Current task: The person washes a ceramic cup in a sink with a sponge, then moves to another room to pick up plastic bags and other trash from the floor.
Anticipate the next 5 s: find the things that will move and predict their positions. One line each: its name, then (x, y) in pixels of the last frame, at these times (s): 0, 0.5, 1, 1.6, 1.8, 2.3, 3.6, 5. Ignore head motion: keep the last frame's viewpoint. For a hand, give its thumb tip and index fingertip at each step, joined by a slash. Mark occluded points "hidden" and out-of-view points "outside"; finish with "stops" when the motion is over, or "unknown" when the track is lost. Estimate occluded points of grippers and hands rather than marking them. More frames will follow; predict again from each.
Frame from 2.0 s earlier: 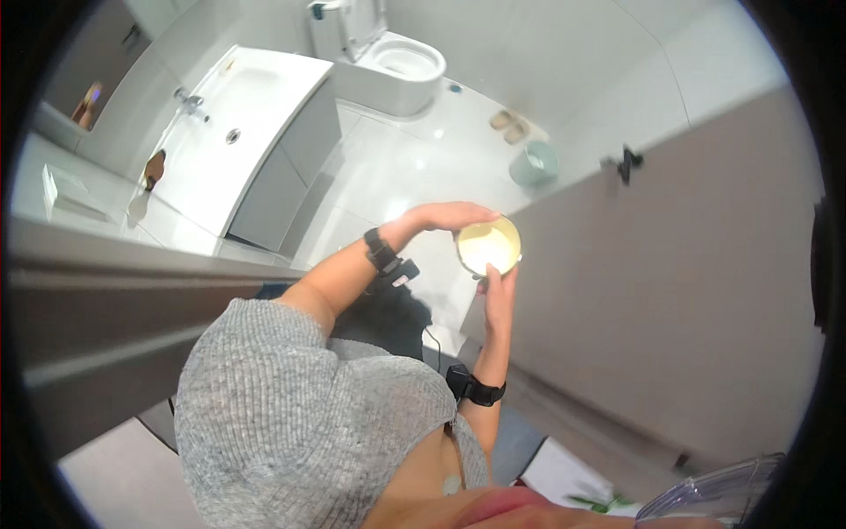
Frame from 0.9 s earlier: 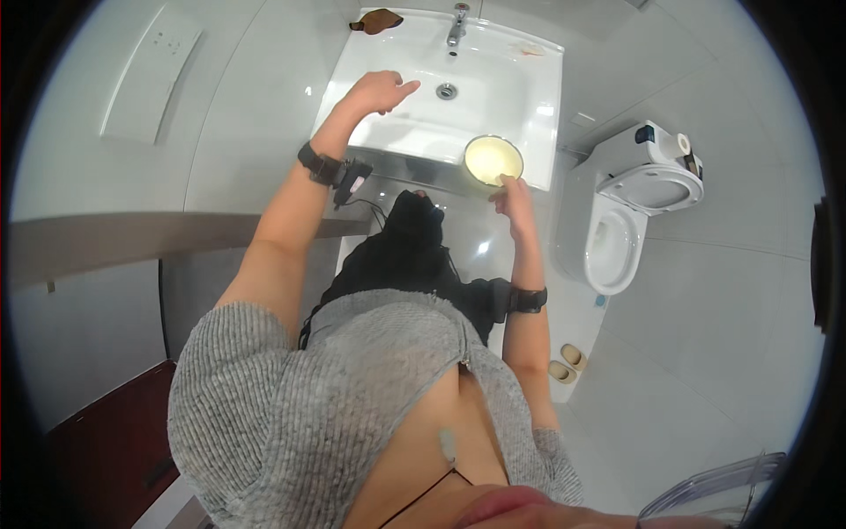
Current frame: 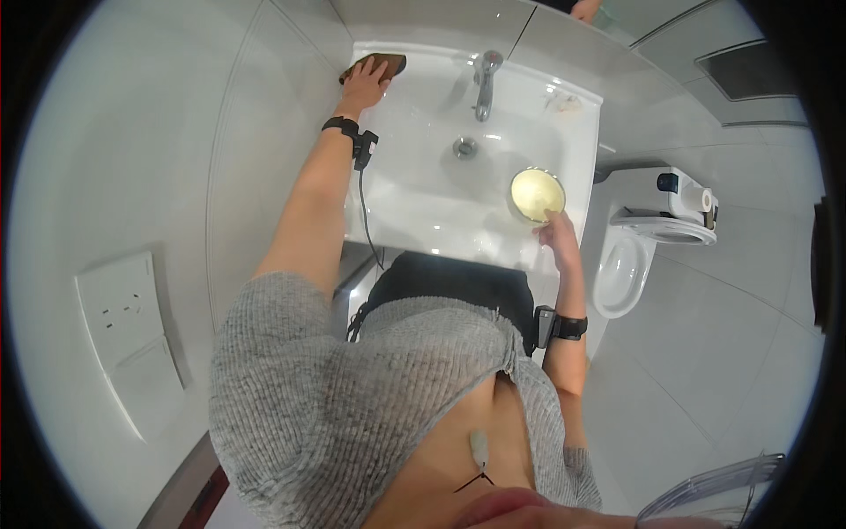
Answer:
pale yellow ceramic cup: (537, 194) (571, 200) (585, 220) (556, 185) (510, 165) (491, 134) (480, 144) (483, 149)
brown cloth: (378, 66) (391, 211) (533, 244) (429, 128) (389, 63) stops
small whitish sponge: (563, 103) (563, 103) (563, 103) (563, 103) (563, 103) (563, 103) (565, 110) (506, 135)
left hand: (386, 81)/(385, 62) (390, 217)/(379, 199) (524, 256)/(520, 237) (419, 115)/(415, 107) (401, 67)/(373, 48) (511, 77)/(506, 64) (470, 133)/(466, 137) (465, 133)/(464, 138)
right hand: (548, 210)/(542, 210) (582, 215)/(576, 220) (597, 234)/(590, 236) (569, 199)/(563, 205) (525, 176)/(523, 187) (498, 147)/(496, 151) (559, 109)/(570, 98) (503, 134)/(506, 129)

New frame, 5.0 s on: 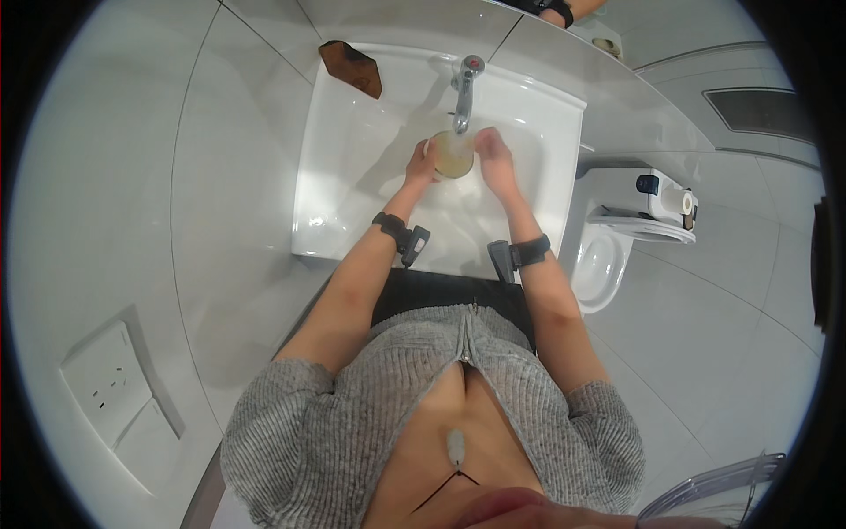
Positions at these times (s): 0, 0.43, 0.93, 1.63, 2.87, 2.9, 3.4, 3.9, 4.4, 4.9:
left hand: (433, 139)/(432, 142) (441, 141)/(438, 142) (439, 138)/(437, 142) (434, 138)/(433, 144) (444, 144)/(431, 135) (445, 145)/(431, 134) (443, 165)/(433, 134) (444, 170)/(434, 136) (447, 139)/(440, 140) (441, 141)/(441, 143)
right hand: (475, 142)/(477, 136) (450, 158)/(448, 156) (447, 165)/(447, 164) (446, 169)/(448, 175) (458, 156)/(467, 163) (454, 158)/(463, 164) (447, 163)/(456, 148) (451, 165)/(463, 159) (447, 160)/(443, 151) (453, 155)/(461, 153)

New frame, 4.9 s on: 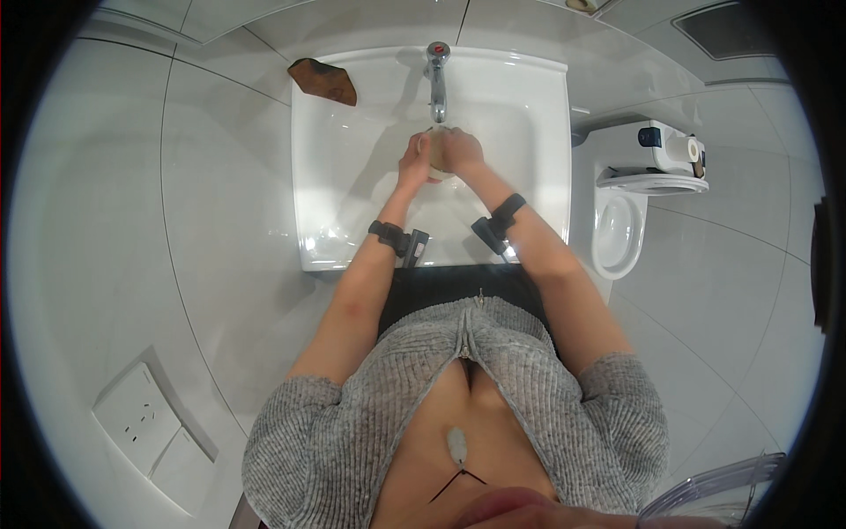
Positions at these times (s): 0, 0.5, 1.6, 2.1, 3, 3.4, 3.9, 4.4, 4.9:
left hand: (425, 134)/(428, 135) (430, 132)/(423, 129) (431, 149)/(427, 136) (429, 135)/(426, 136) (416, 126)/(425, 147) (418, 124)/(435, 123) (400, 130)/(415, 125) (421, 129)/(425, 134) (420, 128)/(426, 147)
right hand: (443, 145)/(451, 142) (435, 164)/(445, 158) (443, 137)/(443, 124) (427, 154)/(424, 150) (439, 148)/(441, 148) (470, 126)/(458, 131) (472, 116)/(466, 123) (466, 130)/(468, 128) (419, 130)/(418, 131)

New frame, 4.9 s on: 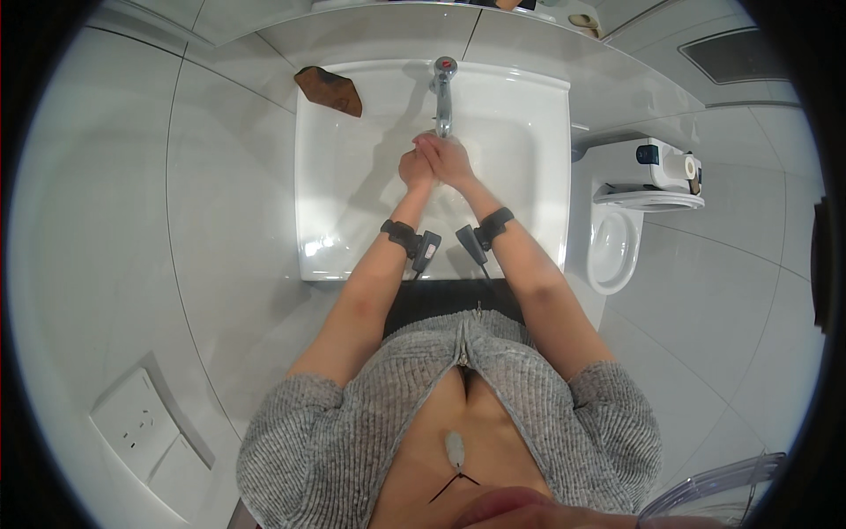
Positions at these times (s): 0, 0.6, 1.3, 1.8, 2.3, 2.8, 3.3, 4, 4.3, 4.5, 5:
pale yellow ceramic cup: (442, 161) (444, 164) (423, 151) (377, 168) (431, 150) (449, 151) (446, 159) (451, 142) (445, 141) (444, 157) (444, 160)
small whitish sponge: hidden hidden (446, 177) (468, 151) (491, 123) (517, 94) stops
left hand: (423, 140)/(428, 160) (416, 137)/(429, 148) (399, 151)/(415, 139) (352, 172)/(363, 156) (414, 144)/(424, 138) (432, 146)/(441, 138) (425, 141)/(443, 143) (438, 152)/(432, 128) (436, 159)/(415, 128) (426, 165)/(419, 133) (433, 165)/(441, 152)
right hand: (423, 143)/(421, 143) (456, 141)/(449, 149) (454, 149)/(435, 156) (414, 146)/(417, 157) (485, 131)/(486, 141) (509, 100)/(535, 87) (454, 160)/(452, 154) (472, 146)/(480, 136) (434, 155)/(427, 155) (448, 155)/(461, 160) (460, 132)/(448, 132)

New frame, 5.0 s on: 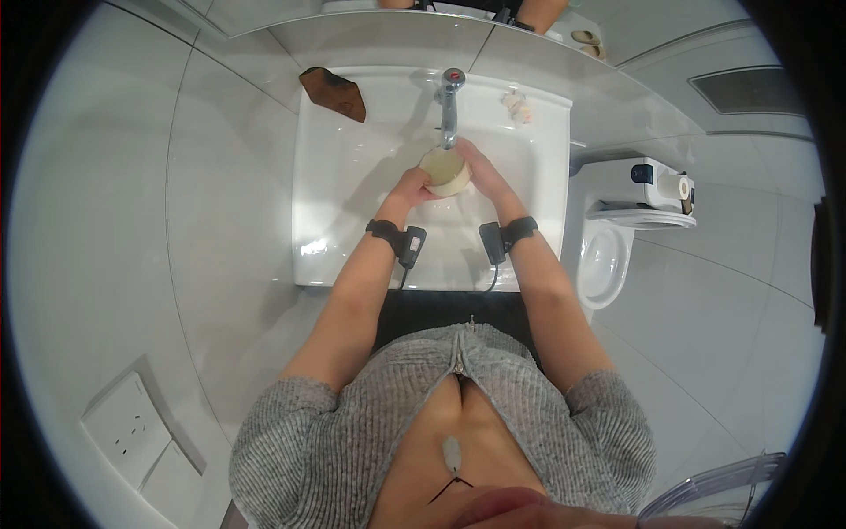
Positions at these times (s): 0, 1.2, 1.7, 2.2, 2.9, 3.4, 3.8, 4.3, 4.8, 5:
pale yellow ceramic cup: (444, 171) (454, 160) (421, 179) (386, 187) (406, 199) (456, 202) (487, 277) (484, 205) (501, 263) (517, 295)
left hand: (433, 175)/(441, 163) (436, 160)/(440, 143) (427, 187)/(448, 190) (405, 194)/(415, 195) (424, 211)/(428, 224) (438, 224)/(434, 222) (457, 257)/(445, 256) (414, 194)/(402, 169) (404, 283)/(408, 281) (415, 282)/(416, 265)
right hand: (463, 143)/(451, 143) (473, 163)/(476, 151) (456, 84)/(461, 68) (448, 87)/(474, 83) (496, 219)/(505, 215) (500, 323)/(500, 307) (483, 322)/(497, 309) (506, 219)/(493, 207) (513, 279)/(506, 277) (524, 311)/(519, 306)

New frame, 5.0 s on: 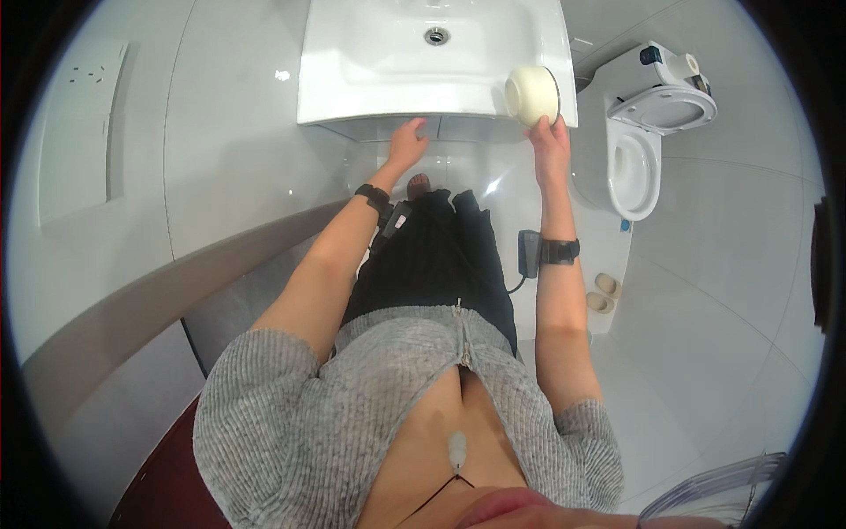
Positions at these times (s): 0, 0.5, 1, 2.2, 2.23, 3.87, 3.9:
pale yellow ceramic cup: (531, 97) (555, 157) (464, 175) (396, 165) (394, 167) (433, 78) (436, 85)
gray cabinet door: (377, 130) (378, 133) (345, 160) (329, 201) stops
gray cabinet door: (485, 130) (485, 130) (485, 130) (494, 128) (490, 129) (534, 194) (535, 197)
left hand: (425, 139)/(425, 123) (432, 142)/(433, 117) (397, 203)/(392, 201) (387, 175)/(388, 169) (385, 176)/(387, 170) (429, 103)/(423, 102) (428, 94)/(422, 93)
right hand: (544, 114)/(538, 114) (564, 177)/(560, 179) (465, 192)/(473, 183) (433, 135)/(431, 124) (432, 140)/(430, 129) (526, 228)/(534, 219) (525, 224)/(532, 215)

